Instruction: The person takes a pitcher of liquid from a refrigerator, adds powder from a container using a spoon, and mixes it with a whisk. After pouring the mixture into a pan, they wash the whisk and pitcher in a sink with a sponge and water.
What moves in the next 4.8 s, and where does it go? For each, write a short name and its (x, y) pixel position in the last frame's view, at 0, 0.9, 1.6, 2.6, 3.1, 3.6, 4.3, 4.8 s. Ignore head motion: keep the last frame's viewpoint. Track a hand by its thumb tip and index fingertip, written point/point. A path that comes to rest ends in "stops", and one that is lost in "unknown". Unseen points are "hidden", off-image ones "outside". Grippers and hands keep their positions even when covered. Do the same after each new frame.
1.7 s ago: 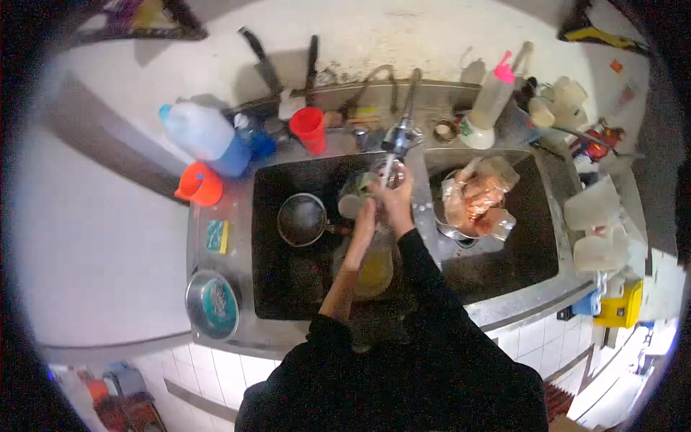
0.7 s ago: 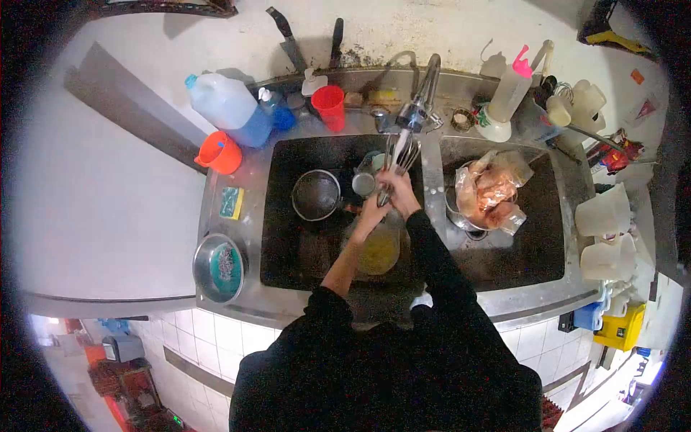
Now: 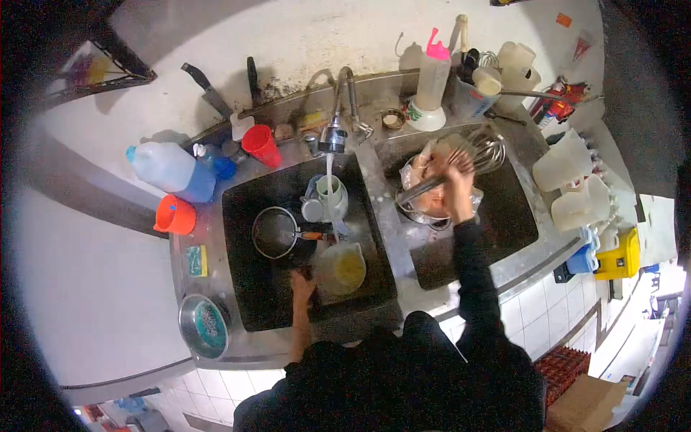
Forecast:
metal balloon whisk: (459, 167) (490, 47) (464, 66) stops
translucent plastic pitcher: (341, 269) (341, 260) (324, 253) (279, 259) (293, 228) (311, 216) (325, 200) (297, 239)
flexible chrome faucet spout: (335, 127) (335, 127) (335, 127) (317, 126) (335, 135) (337, 138) (340, 135) (339, 130)
left hand: (314, 273)/(300, 267) (337, 283)/(328, 285) (295, 254)/(300, 260) (275, 276)/(284, 285) (320, 250)/(317, 254) (312, 209)/(316, 220) (331, 209)/(334, 216) (317, 234)/(314, 228)
right hand: (448, 165)/(454, 158) (477, 58)/(480, 57) (457, 97)/(475, 80) (309, 117)/(314, 114) (327, 135)/(333, 120) (327, 138)/(333, 120) (332, 136)/(336, 124) (227, 259)/(218, 249)

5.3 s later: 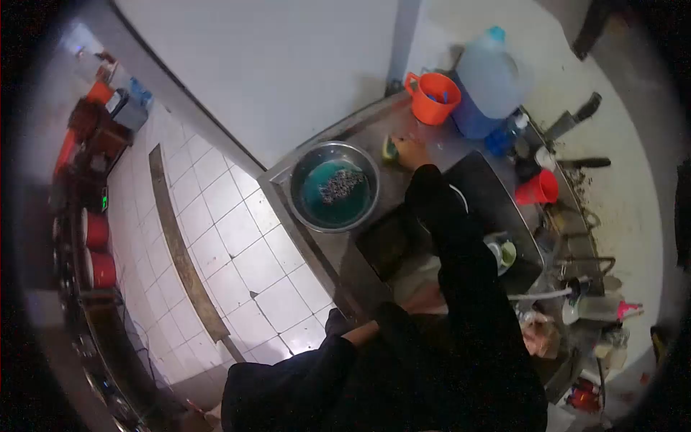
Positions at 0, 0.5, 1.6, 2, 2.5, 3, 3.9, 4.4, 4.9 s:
translucent plastic pitcher: (419, 283) (472, 290) (468, 289) (462, 287) (473, 285) (473, 294) (489, 297) (504, 265) (469, 269)
yellow and green sponge: (391, 149) (465, 289) (460, 297) (461, 279) (444, 270) (461, 305) (514, 299) (500, 279) (525, 282)
left hand: (445, 291)/(440, 290) (475, 334)/(477, 322) (483, 285)/(473, 272) (455, 334)/(456, 326) (452, 316)/(453, 305) (467, 284)/(455, 275) (493, 264)/(478, 273) (488, 224)/(473, 243) (427, 255)/(426, 270)
right hand: (399, 156)/(391, 138) (483, 303)/(474, 298) (458, 295)/(454, 284) (480, 273)/(468, 272) (447, 289)/(445, 285) (457, 298)/(460, 292) (525, 297)/(517, 290) (505, 276)/(496, 267) (522, 289)/(534, 283)

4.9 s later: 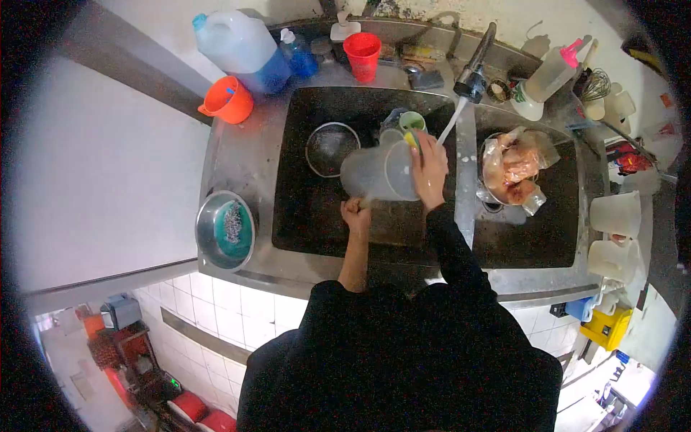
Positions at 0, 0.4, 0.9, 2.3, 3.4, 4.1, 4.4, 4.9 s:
translucent plastic pitcher: (381, 173) (370, 161) (416, 159) (355, 168) (352, 187) (329, 190) (338, 200) (334, 192)
yellow and green sponge: (411, 141) (426, 157) (441, 163) (418, 203) (376, 160) (386, 178) (367, 176) (379, 199)
left hand: (338, 199)/(345, 211) (326, 187)/(341, 202) (434, 227)/(425, 227) (290, 179)/(303, 192) (303, 180)/(317, 193) (288, 187)/(304, 197) (296, 189)/(311, 198) (290, 193)/(305, 202)
right hand: (417, 149)/(423, 133) (437, 161)/(419, 156) (454, 167)/(448, 164) (419, 173)/(407, 173) (374, 190)/(365, 177) (383, 198)/(373, 190) (362, 205)/(356, 197) (380, 213)/(370, 212)

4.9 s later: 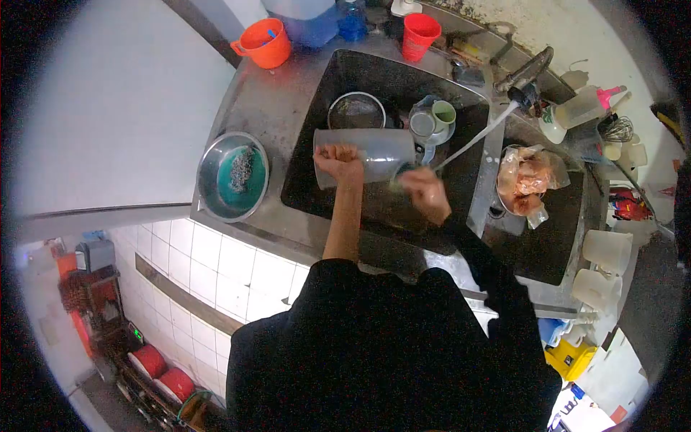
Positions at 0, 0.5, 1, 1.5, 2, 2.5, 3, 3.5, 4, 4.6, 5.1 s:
translucent plastic pitcher: (365, 157) (352, 152) (387, 162) (377, 159) (356, 153) (360, 147) (447, 154) (461, 151) (521, 193) (499, 160) (488, 179)
yellow and green sponge: (402, 176) (415, 164) (406, 177) (410, 153) (374, 142) (240, 184) stops
flexible chrome faucet spout: (527, 89) (527, 89) (527, 89) (527, 89) (527, 89) (527, 89) (527, 89) (525, 90) (563, 123) (537, 100) (532, 97)
left hand: (317, 147)/(332, 160) (348, 154)/(358, 172) (416, 208)/(411, 205) (405, 221)/(392, 211) (384, 190)/(373, 191) (375, 165)/(366, 179) (453, 152)/(445, 166) (452, 150)/(434, 158) (536, 183)/(519, 188) (474, 119)/(459, 142) (477, 131)/(460, 151)
right hand: (408, 188)/(399, 185) (421, 170)/(418, 163) (401, 176)/(395, 171) (408, 158)/(401, 152) (371, 149)/(356, 141) (277, 182)/(269, 161) (493, 132)/(493, 132) (540, 95)/(534, 85) (563, 127)/(557, 121) (544, 111)/(531, 104) (530, 157)/(498, 142)

